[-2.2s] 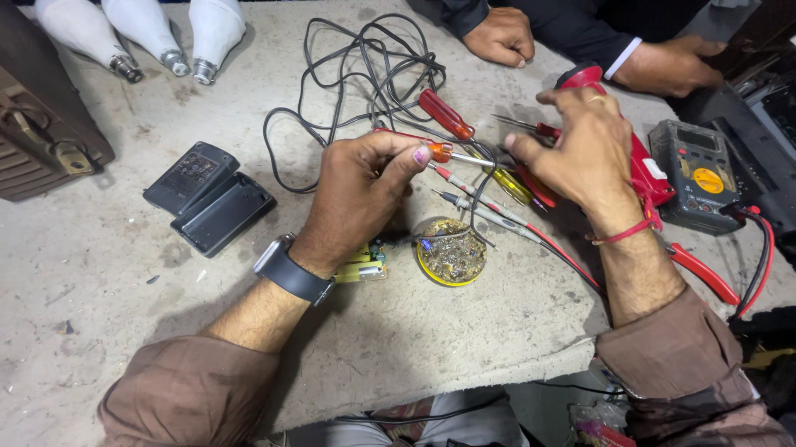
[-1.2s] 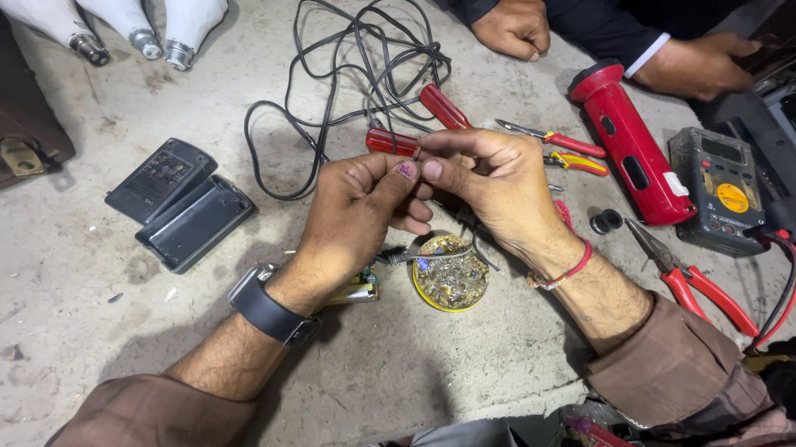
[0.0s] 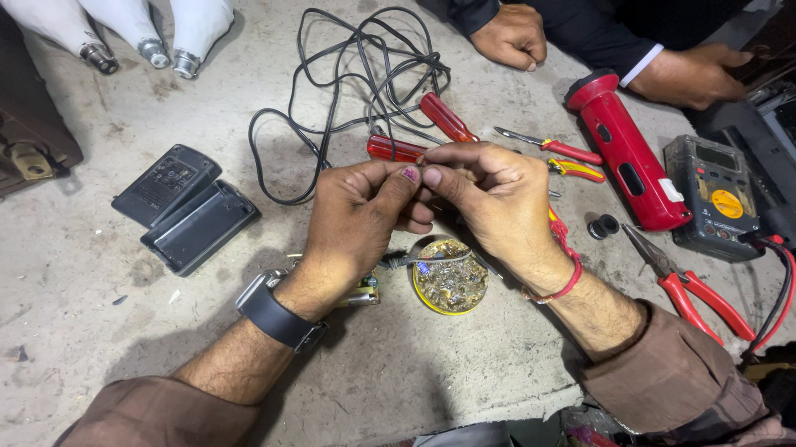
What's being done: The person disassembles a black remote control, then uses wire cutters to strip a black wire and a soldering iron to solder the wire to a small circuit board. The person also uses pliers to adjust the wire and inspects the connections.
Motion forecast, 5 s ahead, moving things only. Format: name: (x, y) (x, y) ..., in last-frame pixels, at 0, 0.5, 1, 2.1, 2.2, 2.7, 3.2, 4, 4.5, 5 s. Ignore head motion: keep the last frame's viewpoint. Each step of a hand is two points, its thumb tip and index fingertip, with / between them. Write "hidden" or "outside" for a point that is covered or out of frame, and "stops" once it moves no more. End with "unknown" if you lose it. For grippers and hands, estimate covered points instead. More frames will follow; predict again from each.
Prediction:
long black wire: (374, 99) (372, 99) (370, 101) (371, 102) (371, 100) (371, 101) (375, 97) (344, 92) (372, 86) (380, 91)
left hand: (411, 169)/(431, 184) (414, 173)/(432, 182) (416, 179)/(426, 181) (409, 178)/(427, 187) (410, 179)/(428, 188) (412, 178)/(428, 187) (408, 176)/(425, 184) (385, 143)/(392, 140) (396, 161)/(403, 156) (414, 182)/(414, 171)
right hand: (432, 173)/(430, 157) (433, 173)/(433, 159) (433, 178)/(427, 159) (427, 187)/(424, 162) (426, 187)/(426, 162) (429, 187)/(425, 160) (427, 185)/(429, 160) (424, 202)/(429, 180) (419, 212)/(478, 108) (427, 179)/(423, 163)

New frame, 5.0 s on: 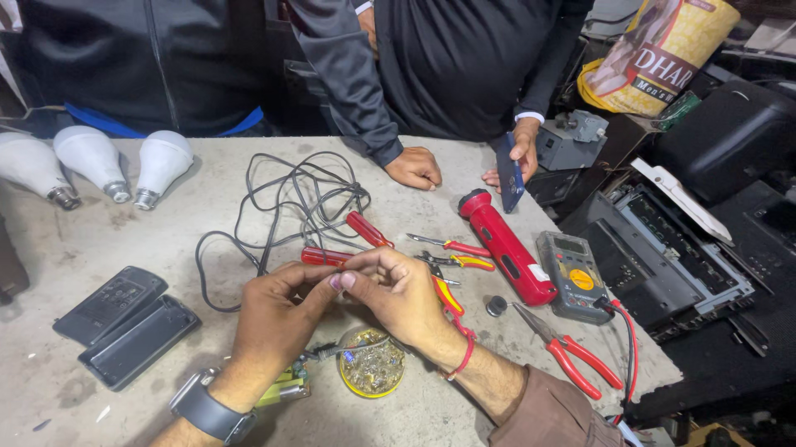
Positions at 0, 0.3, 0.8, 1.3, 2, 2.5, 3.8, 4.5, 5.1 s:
long black wire: (307, 217) (307, 215) (306, 218) (296, 229) (296, 229) (299, 224) (303, 223) stops
right hand: (347, 280)/(345, 268) (344, 283)/(341, 276) (347, 283)/(343, 269) (356, 281)/(359, 245) (366, 269)/(376, 254) (365, 270)/(381, 251) (359, 273)/(368, 248) (359, 273)/(367, 247) (362, 286)/(358, 262)

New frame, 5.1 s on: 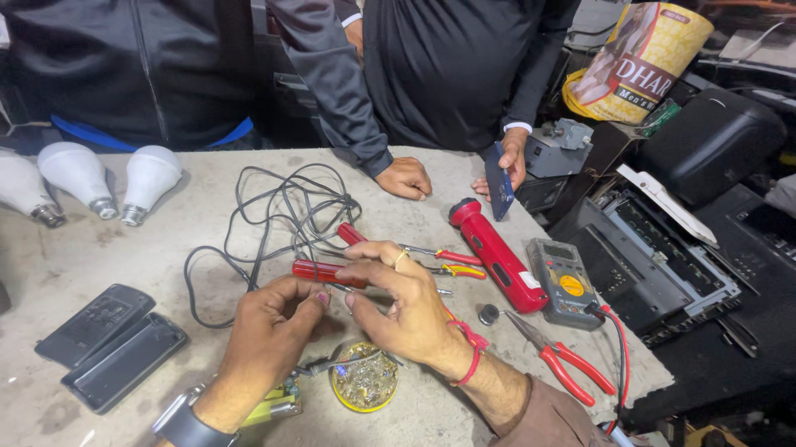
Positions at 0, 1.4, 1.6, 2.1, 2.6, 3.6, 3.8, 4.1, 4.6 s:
left hand: (322, 297)/(330, 302) (324, 287)/(342, 286) stops

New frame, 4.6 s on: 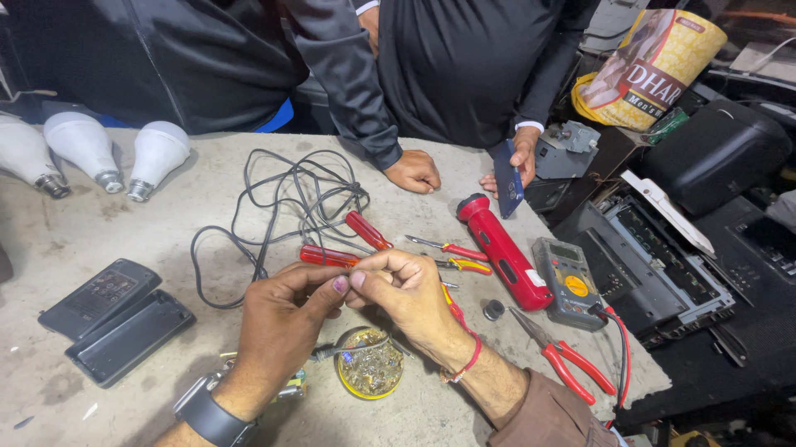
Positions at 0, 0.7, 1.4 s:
right hand: (360, 276)/(353, 276) (358, 282)/(362, 258) (354, 285)/(353, 257)

